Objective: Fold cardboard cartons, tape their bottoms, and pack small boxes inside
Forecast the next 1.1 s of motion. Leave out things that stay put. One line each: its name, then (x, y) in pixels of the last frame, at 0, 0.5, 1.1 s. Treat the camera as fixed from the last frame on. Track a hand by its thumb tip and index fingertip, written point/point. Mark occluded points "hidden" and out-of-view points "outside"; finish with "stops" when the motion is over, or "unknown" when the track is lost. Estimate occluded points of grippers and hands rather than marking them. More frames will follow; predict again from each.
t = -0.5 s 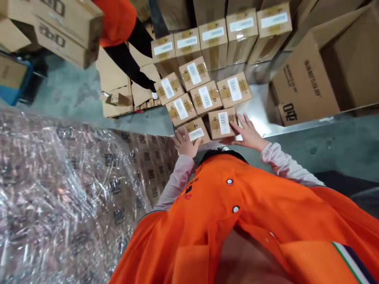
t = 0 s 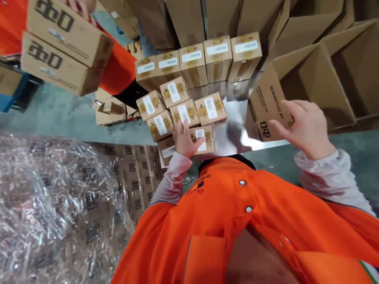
small cardboard box with barcode label: (210, 110) (211, 110) (225, 107)
left hand: (202, 140)/(186, 121) (215, 127)/(205, 97) (242, 114)/(224, 93)
right hand: (272, 123)/(280, 105) (289, 60)/(295, 41) (242, 66)/(236, 39)

